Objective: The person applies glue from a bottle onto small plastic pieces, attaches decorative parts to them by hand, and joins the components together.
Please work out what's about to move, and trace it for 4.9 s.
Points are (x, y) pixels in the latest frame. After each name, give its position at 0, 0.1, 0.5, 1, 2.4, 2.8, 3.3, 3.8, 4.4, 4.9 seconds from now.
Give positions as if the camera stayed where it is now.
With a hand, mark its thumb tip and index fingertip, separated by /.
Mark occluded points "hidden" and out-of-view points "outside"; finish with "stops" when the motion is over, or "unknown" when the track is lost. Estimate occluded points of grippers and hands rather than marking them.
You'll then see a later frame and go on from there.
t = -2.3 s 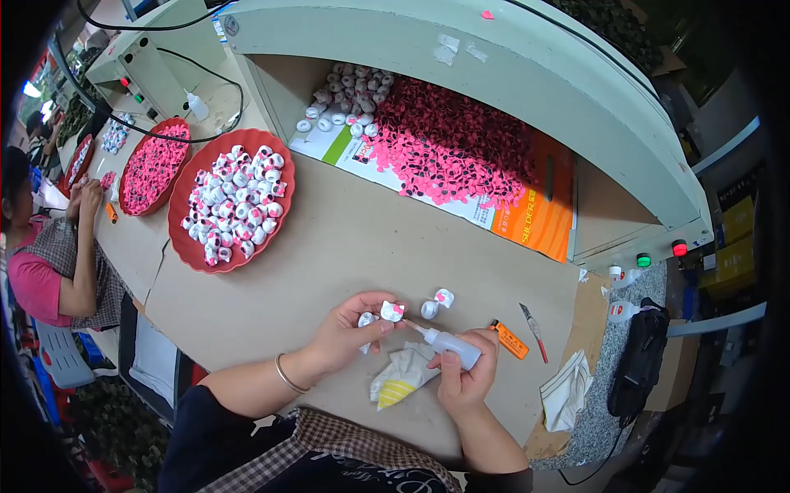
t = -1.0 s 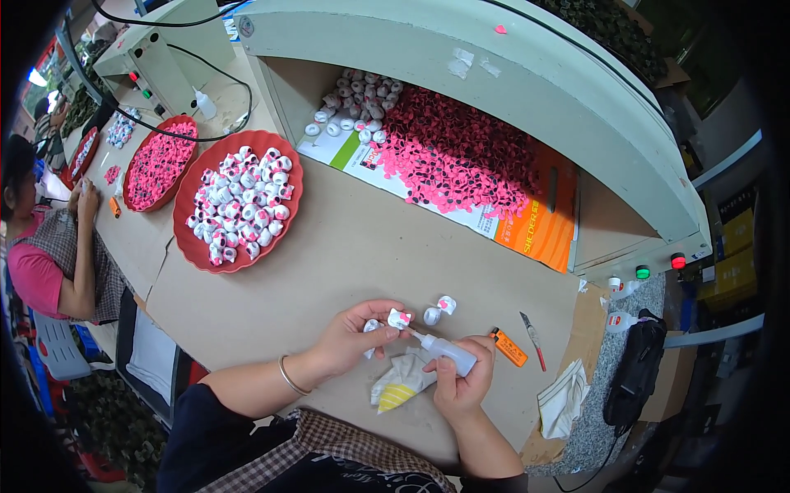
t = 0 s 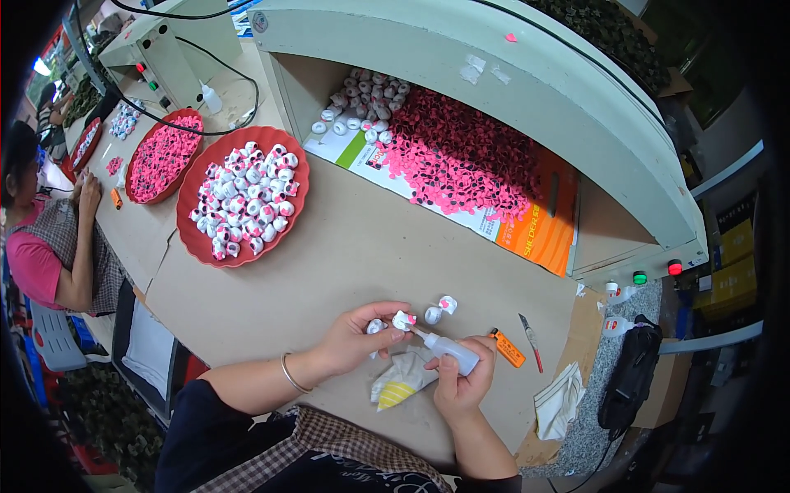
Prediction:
translucent glue bottle: (452, 354) (449, 353) (452, 357) (518, 323) (445, 351) (444, 351) (449, 350) (455, 345) (459, 337) (484, 336)
white and pink plastic toy head: (404, 320) (405, 321) (402, 319) (391, 303) (408, 337) (409, 333) (416, 333) hidden hidden hidden
white and pink plastic toy head: (375, 327) (377, 327) (374, 326) (363, 337) (377, 339) (376, 334) (383, 335) (297, 272) (399, 318) (400, 318)
left hand: (400, 333)/(409, 308) (400, 334)/(410, 308) (399, 333)/(408, 307) (383, 312)/(394, 293) (400, 351)/(414, 326) (398, 341)/(415, 322) (405, 341)/(421, 321) (285, 236)/(302, 228) (396, 328)/(407, 300) (398, 334)/(407, 308)
right hand: (447, 356)/(460, 343) (444, 355)/(457, 343) (445, 358)/(459, 347) (498, 317)/(511, 302) (415, 347)/(422, 340) (413, 346)/(419, 339) (418, 346)/(425, 335) (435, 337)/(445, 318) (449, 340)/(461, 313) (477, 344)/(485, 324)

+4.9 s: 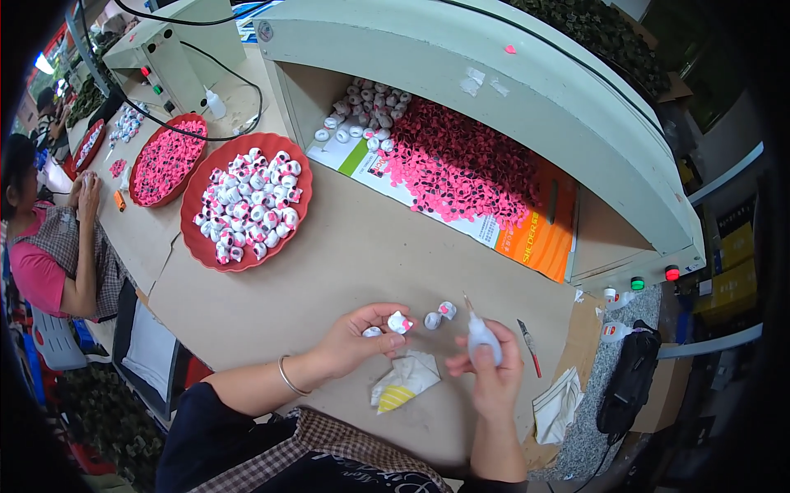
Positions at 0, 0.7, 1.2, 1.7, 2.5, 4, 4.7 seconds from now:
translucent glue bottle: (483, 340) (460, 357) (458, 356) (453, 358) (456, 357) (509, 305) (502, 258)
right hand: (475, 348)/(483, 328) (457, 361)/(467, 347) (456, 359)/(467, 345) (450, 360)/(462, 346) (452, 361)/(465, 349) (486, 301)/(495, 291) (481, 257)/(481, 258)

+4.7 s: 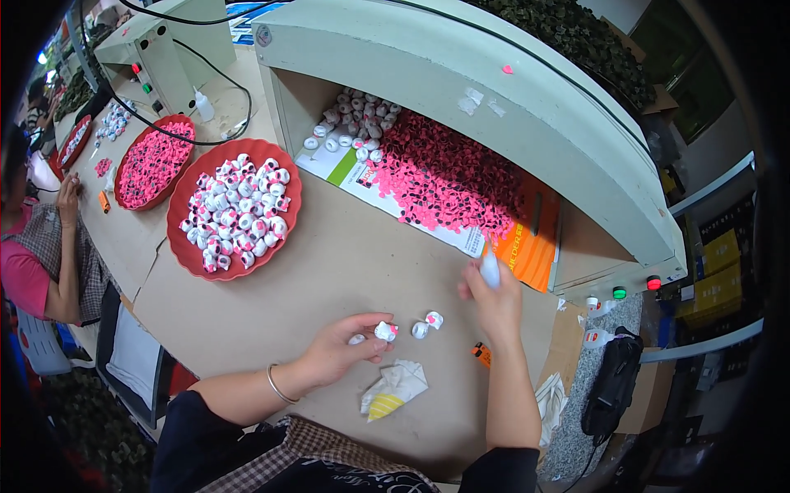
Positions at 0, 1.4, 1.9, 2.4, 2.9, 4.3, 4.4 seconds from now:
translucent glue bottle: (490, 270) (424, 362) (467, 349) (487, 333) (460, 344) (456, 369) (455, 368)
white and pink plastic toy head: (386, 330) (397, 349) (286, 240) hidden hidden hidden hidden
white and pink plastic toy head: (357, 339) (366, 350) (288, 284) hidden hidden (395, 331) (396, 331)
white and pink plastic toy head: (420, 329) (420, 329) (420, 329) (420, 329) (407, 350) (367, 338) (368, 338)
white and pink plastic toy head: (434, 319) (434, 319) (434, 319) (434, 319) (424, 347) hidden hidden
left hand: (381, 344)/(391, 319) (386, 356)/(401, 339) (287, 255)/(305, 236) (428, 335)/(437, 305) (434, 324)/(447, 320) (386, 341)/(398, 318) (386, 341)/(398, 318)
right hand: (469, 269)/(469, 269) (401, 359)/(407, 350) (443, 344)/(448, 329) (478, 331)/(488, 311) (443, 342)/(465, 315) (453, 374)/(462, 358) (455, 375)/(463, 358)

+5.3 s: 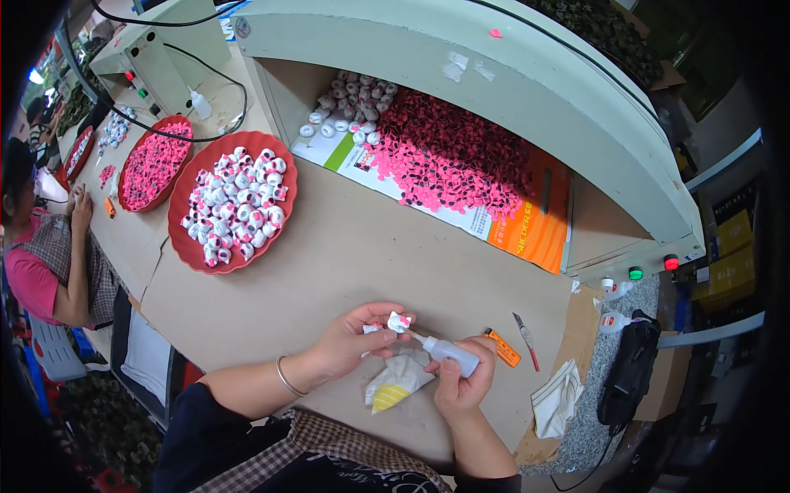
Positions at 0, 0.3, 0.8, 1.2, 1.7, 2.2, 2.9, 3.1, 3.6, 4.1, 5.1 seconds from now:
translucent glue bottle: (452, 356) (448, 358) (454, 359) (453, 357) (447, 359) (486, 334) (485, 236) (511, 262) (453, 361) (460, 367) (439, 352)
white and pink plastic toy head: (399, 322) (396, 319) (399, 322) (399, 324) (399, 324) (395, 323) (392, 322) (397, 326) (409, 349) (405, 339) (403, 339)
white and pink plastic toy head: (372, 329) (369, 327) (370, 328) (371, 330) (372, 330) (368, 329) (366, 329) (369, 331) (380, 350) (374, 340) (376, 337)
small pink and black decoration: hidden hidden hidden hidden hidden hidden hidden hidden (430, 342) (418, 353) (409, 343)
left hand: (391, 332)/(402, 309) (390, 331)/(401, 308) (391, 333)/(403, 310) (393, 335)/(403, 310) (395, 336)/(404, 312) (393, 335)/(402, 310) (386, 334)/(396, 309) (391, 339)/(403, 312) (399, 363)/(417, 339) (396, 352)/(409, 327) (394, 345)/(409, 327)
right hand: (445, 360)/(458, 344) (442, 360)/(456, 346) (448, 361)/(461, 348) (448, 362)/(460, 347) (442, 363)/(458, 347) (478, 340)/(491, 328) (489, 243)/(494, 232) (494, 263)/(499, 259) (430, 351)/(437, 333) (427, 358)/(432, 355) (409, 348)/(414, 337)

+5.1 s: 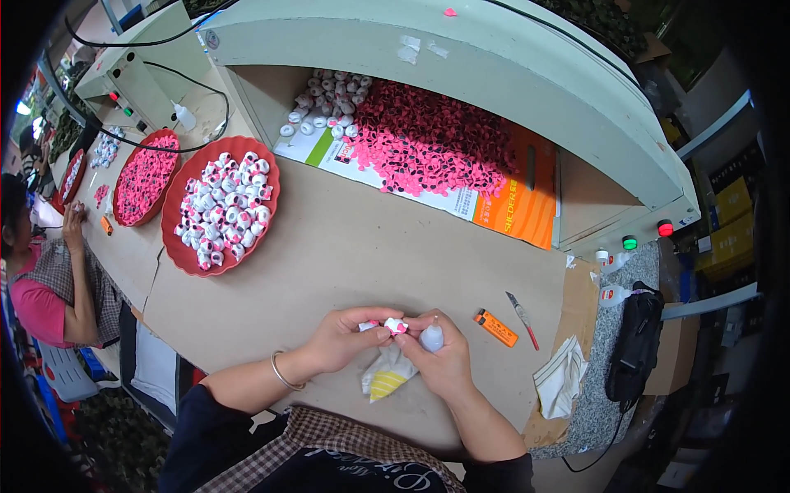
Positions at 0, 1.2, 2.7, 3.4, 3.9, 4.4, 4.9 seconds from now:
translucent glue bottle: (432, 336) (435, 323) (449, 338) (443, 339) (449, 340) (443, 340) (440, 341)
white and pink plastic toy head: (368, 325) (387, 319) (384, 304) (387, 306) (385, 305) (390, 311) (390, 309)
left hand: (386, 332)/(400, 313) (381, 319)/(396, 305) (379, 318)/(386, 294) (381, 319)/(388, 296) stops
right hand: (402, 334)/(407, 323) (427, 332)/(434, 293) (443, 345)/(455, 329) (436, 345)/(449, 327) (438, 344)/(454, 329) (435, 345)/(447, 328) (435, 346)/(446, 330)

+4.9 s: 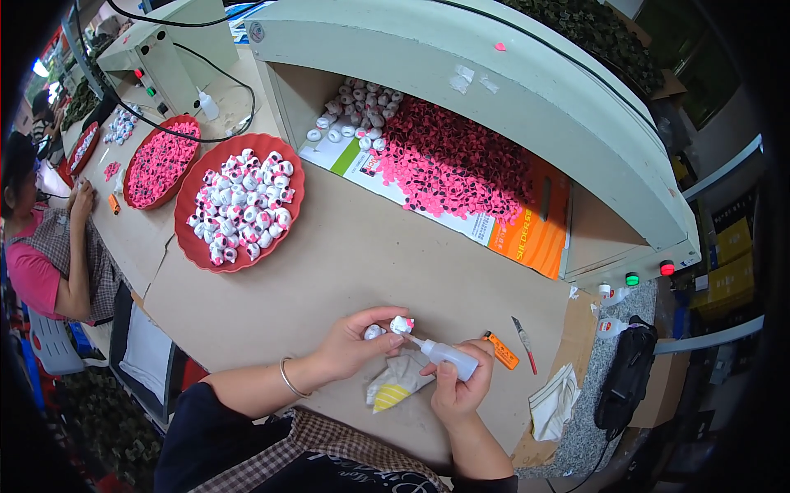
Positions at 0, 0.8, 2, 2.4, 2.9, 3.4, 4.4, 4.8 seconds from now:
translucent glue bottle: (449, 359) (500, 283) (444, 351) (441, 350) (442, 348) (456, 340) (490, 342) (461, 346)
white and pink plastic toy head: (402, 324) (400, 324) (407, 339) (405, 336) (409, 333) hidden hidden hidden
white and pink plastic toy head: (374, 332) (373, 331) (380, 341) (377, 336) (380, 334) (299, 254) (397, 312) (400, 317)
left hand: (397, 337)/(406, 311) (396, 337)/(405, 313) (400, 354)/(413, 329) (398, 347)/(411, 323) (401, 341)/(415, 322) (291, 235)/(301, 219) (388, 322)/(401, 301) (390, 328)/(403, 305)
right hand: (444, 363)/(456, 348) (478, 279)/(484, 270) (412, 351)/(420, 347) (410, 347)/(414, 336) (413, 345)/(420, 337) (443, 333)/(443, 325) (495, 342)/(495, 328) (462, 353)/(468, 338)

